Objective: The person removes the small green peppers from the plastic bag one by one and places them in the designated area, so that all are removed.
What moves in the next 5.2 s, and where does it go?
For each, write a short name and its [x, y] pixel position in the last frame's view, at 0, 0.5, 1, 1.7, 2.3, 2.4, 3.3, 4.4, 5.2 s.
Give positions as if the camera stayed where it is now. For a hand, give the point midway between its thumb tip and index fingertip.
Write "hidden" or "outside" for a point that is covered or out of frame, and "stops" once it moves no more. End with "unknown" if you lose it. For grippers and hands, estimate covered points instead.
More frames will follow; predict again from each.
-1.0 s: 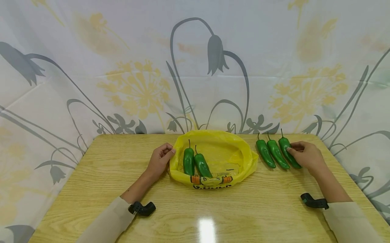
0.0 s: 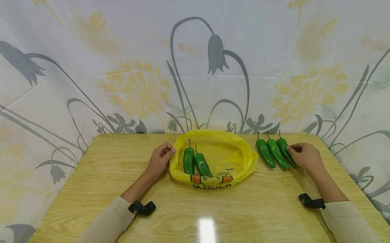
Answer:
right hand: [290, 147] [290, 143] [279, 141] [261, 143] [246, 149] [243, 149] [221, 155] [206, 156] [202, 160]

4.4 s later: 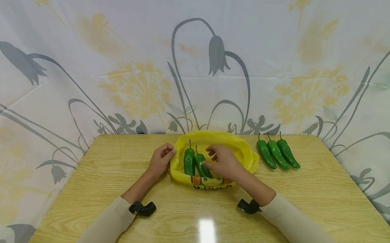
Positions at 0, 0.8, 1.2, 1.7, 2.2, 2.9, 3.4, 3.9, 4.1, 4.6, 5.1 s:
small green pepper: [203, 167] [203, 167] [204, 167] [205, 166] [207, 162] [210, 158] [213, 157] [220, 158] [224, 157] [236, 157] [251, 155]
right hand: [206, 157] [203, 161] [204, 162] [206, 161] [207, 155] [210, 151] [213, 150] [221, 149] [225, 149] [237, 148] [252, 146]

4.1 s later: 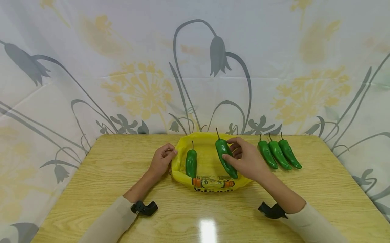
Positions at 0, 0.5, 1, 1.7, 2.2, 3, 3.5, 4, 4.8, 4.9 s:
small green pepper: [225, 157] [238, 157] [252, 155] [269, 150] [278, 148] [292, 145] [298, 148] [299, 151] [299, 154] [299, 154]
right hand: [226, 150] [238, 148] [254, 146] [270, 141] [281, 139] [295, 137] [300, 141] [303, 145] [303, 149] [303, 149]

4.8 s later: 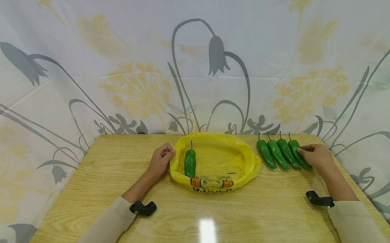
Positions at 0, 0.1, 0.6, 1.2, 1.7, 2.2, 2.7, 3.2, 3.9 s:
right hand: [302, 148] [302, 148] [302, 147] [303, 141] [287, 138] [269, 140] [253, 146] [235, 151] [215, 155]

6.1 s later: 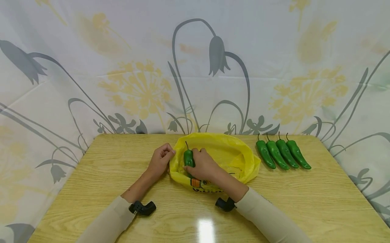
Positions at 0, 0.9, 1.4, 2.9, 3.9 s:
small green pepper: [190, 163] [193, 163] [195, 162] [219, 158] [250, 154]
right hand: [190, 160] [195, 163] [196, 160] [219, 155] [250, 152]

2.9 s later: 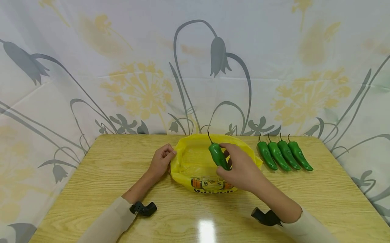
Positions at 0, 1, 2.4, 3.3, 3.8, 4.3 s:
small green pepper: [220, 159] [252, 155] [303, 150] [313, 154] [310, 155] [308, 154]
right hand: [220, 156] [251, 153] [302, 143] [314, 148] [311, 149] [311, 151]

